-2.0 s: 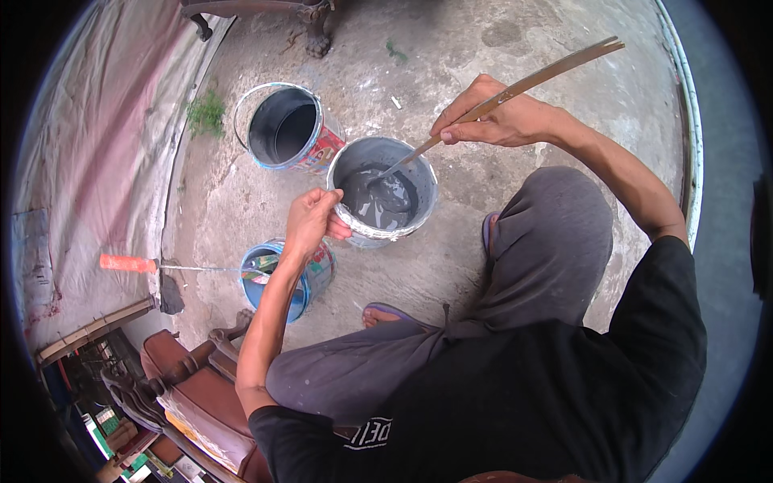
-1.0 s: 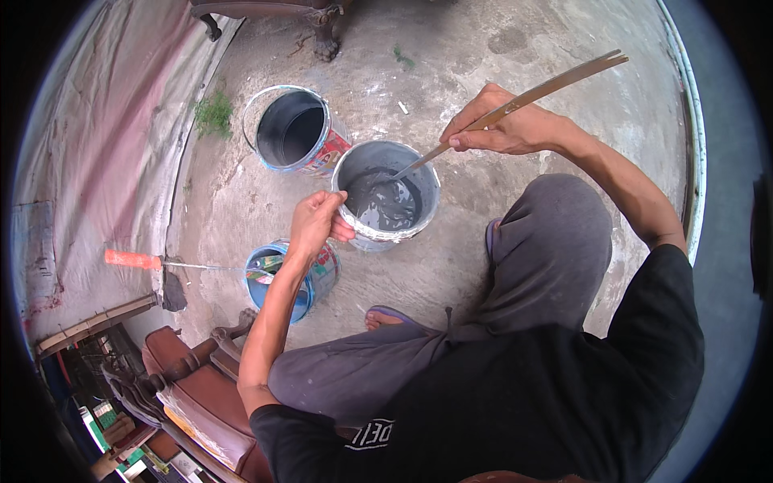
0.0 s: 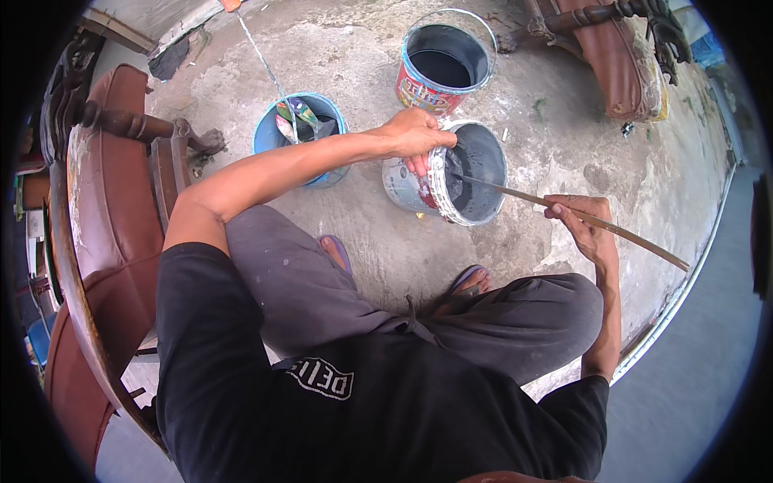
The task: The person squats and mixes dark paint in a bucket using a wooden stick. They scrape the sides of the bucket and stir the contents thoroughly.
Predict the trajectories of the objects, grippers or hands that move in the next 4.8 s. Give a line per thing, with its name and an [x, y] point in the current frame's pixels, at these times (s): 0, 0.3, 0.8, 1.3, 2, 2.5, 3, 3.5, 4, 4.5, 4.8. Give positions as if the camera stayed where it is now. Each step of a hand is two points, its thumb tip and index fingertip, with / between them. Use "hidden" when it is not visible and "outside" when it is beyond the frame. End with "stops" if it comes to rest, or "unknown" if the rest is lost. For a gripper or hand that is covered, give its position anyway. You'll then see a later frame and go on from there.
long wooden stirring stick: [572, 213] [580, 213] [575, 207] [582, 214] [577, 207] [573, 192] [566, 190] [570, 184] [570, 189] [581, 212] [578, 205]
left hand: [453, 142]/[436, 151] [454, 143]/[436, 152] [453, 144]/[433, 153] [450, 144]/[434, 152] [448, 144]/[430, 152] [433, 137]/[422, 146] [431, 135]/[418, 142] [431, 134]/[419, 142] [436, 135]/[423, 144] [456, 142]/[432, 150] [456, 141]/[433, 150]
right hand: [554, 208]/[549, 200] [556, 206]/[552, 199] [556, 204]/[550, 197] [553, 206]/[548, 200] [550, 202]/[544, 194] [539, 199]/[530, 200] [535, 192]/[526, 191] [530, 193]/[521, 192] [539, 191]/[529, 187] [550, 200]/[544, 196] [551, 197]/[546, 192]

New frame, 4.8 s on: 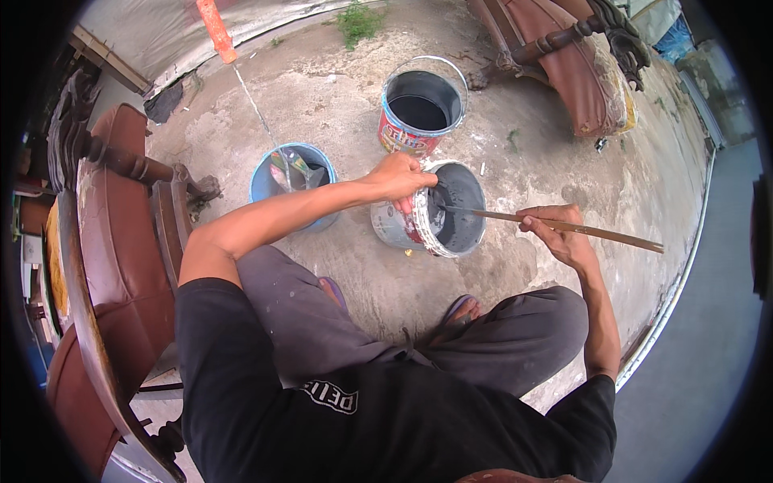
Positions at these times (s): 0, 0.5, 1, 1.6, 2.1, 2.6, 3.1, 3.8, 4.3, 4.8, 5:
left hand: [435, 179]/[414, 189] [432, 180]/[417, 189] [433, 181]/[417, 189] [434, 181]/[419, 189] [434, 180]/[418, 189] [433, 180]/[418, 188] [432, 180]/[417, 189] [422, 178]/[410, 186] [419, 177]/[407, 185] [425, 177]/[409, 186] [427, 176]/[412, 185]
right hand: [525, 220]/[522, 216] [523, 224]/[517, 217] [521, 220]/[517, 213] [522, 224]/[517, 218] [522, 223]/[517, 217] [524, 222]/[518, 216] [522, 223]/[518, 217] [513, 221]/[505, 218] [515, 216]/[507, 213] [515, 224]/[507, 221] [520, 215]/[511, 214]

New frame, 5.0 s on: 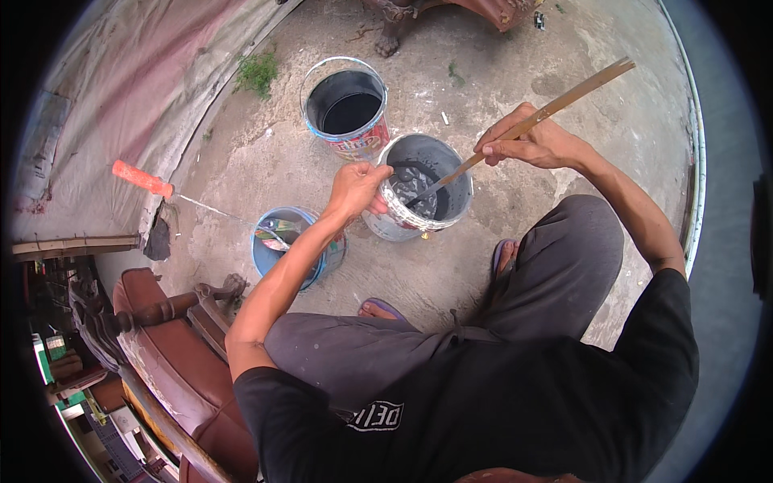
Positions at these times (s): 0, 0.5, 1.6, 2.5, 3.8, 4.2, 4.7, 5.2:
long wooden stirring stick: [517, 129] [528, 123] [530, 144] [532, 153] [513, 166] [492, 163] [496, 162] [521, 156]
white bucket of gray paint: [418, 187] [419, 189] [419, 195] [412, 193] [408, 191] [396, 196] [399, 197] [420, 190]
left hand: [389, 167]/[383, 182] [377, 178]/[371, 191] [373, 182]/[362, 194] [363, 179]/[355, 191] [368, 178]/[359, 191] [374, 168]/[360, 183] [377, 167]/[365, 186] [386, 171]/[375, 188]
right hand: [486, 150]/[480, 152] [476, 143]/[467, 137] [475, 173]/[459, 164] [479, 181]/[463, 174] [481, 188]/[466, 182] [480, 177]/[465, 171] stops

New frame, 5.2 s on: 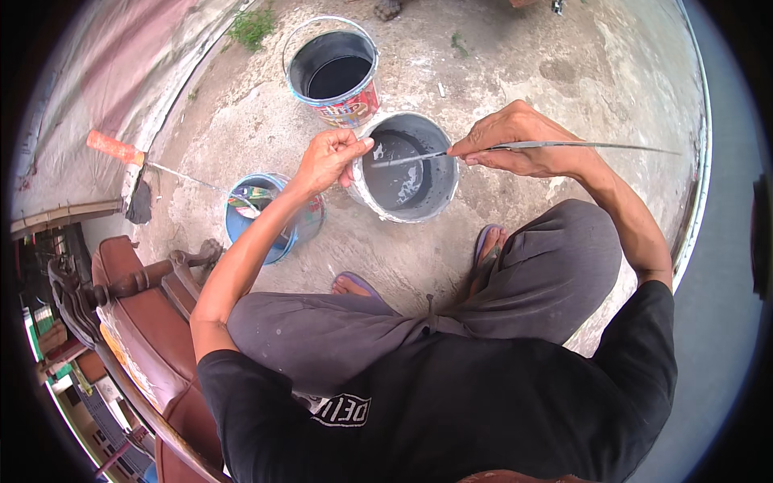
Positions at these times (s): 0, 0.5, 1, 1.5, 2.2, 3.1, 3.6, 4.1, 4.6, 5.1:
long wooden stirring stick: [522, 145] [545, 153] [544, 147] [545, 156] [527, 117] [493, 70] [364, 33] [161, 218] [158, 242] [177, 231]
white bucket of gray paint: [403, 167] [402, 165] [398, 165] [404, 169] [397, 166] [367, 165] stops
left hand: [370, 141]/[356, 158] [359, 141]/[351, 159] [355, 143]/[347, 161] [362, 145]/[350, 162] [364, 137]/[355, 157] [318, 105]/[313, 137] [136, 133]/[155, 150] [166, 223]/[161, 207] [164, 232]/[171, 229] [193, 222]/[190, 217]
right hand: [473, 166]/[456, 152] [475, 168]/[458, 158] [474, 168]/[459, 157] [472, 164]/[457, 156] [512, 113]/[499, 120] [528, 25]/[517, 43] outside [194, 228]/[202, 211] [254, 184]/[240, 187] [267, 189]/[247, 193]

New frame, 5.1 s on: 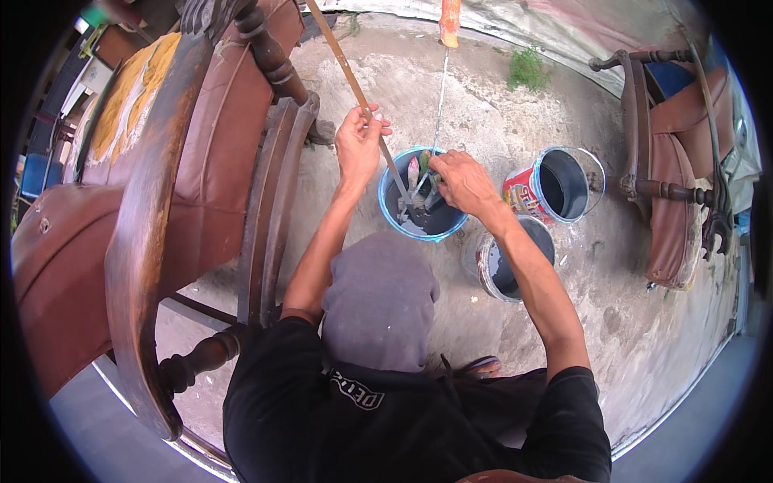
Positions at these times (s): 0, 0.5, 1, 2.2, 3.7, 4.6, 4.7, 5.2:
long wooden stirring stick: [361, 100] [357, 98] [388, 119] stops
white bucket of gray paint: [511, 257] [511, 257] [511, 257] [511, 257] [517, 265] [536, 298] stops
small paintbrush: [434, 187] [430, 191] [432, 198] hidden [540, 262] hidden hidden hidden
left hand: [378, 115]/[377, 107] [378, 119]/[367, 108] [331, 127]/[318, 104] [349, 178]/[346, 170] [512, 226]/[496, 225] [539, 257]/[539, 242] [538, 255]/[539, 241] [536, 260]/[541, 249]
right hand: [443, 179]/[432, 161] [430, 175]/[431, 153] [443, 194]/[445, 192] [419, 189]/[427, 187] [547, 283]/[554, 281] [528, 283]/[532, 278] [530, 280]/[531, 278] [514, 272]/[513, 275]

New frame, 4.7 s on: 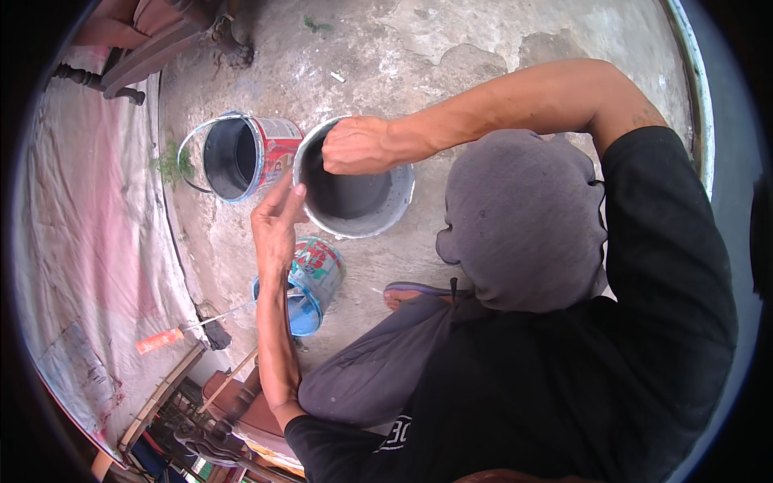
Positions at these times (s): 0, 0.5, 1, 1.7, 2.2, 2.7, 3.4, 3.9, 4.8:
white bucket of gray paint: [354, 178] [358, 180] [363, 184] [359, 180] [361, 177] [352, 180] [366, 162] [361, 138] [336, 169]
small paintbrush: hidden hidden hidden hidden hidden [342, 167] [360, 121] [366, 102] [345, 133]
left hand: [303, 187]/[296, 171] [308, 193]/[301, 172] [312, 194]/[305, 171] [306, 187]/[298, 168] [313, 179]/[305, 157] [314, 173]/[306, 148] [326, 148]/[306, 122] [348, 192]/[331, 185] [317, 211]/[299, 205]
right hand: [348, 165]/[348, 158] [340, 194]/[348, 187] [368, 201]/[366, 196] [343, 183]/[344, 176] [363, 195]/[366, 187] [375, 155]/[361, 149] [377, 118]/[365, 109] [387, 96]/[369, 85] [369, 136]/[365, 123]

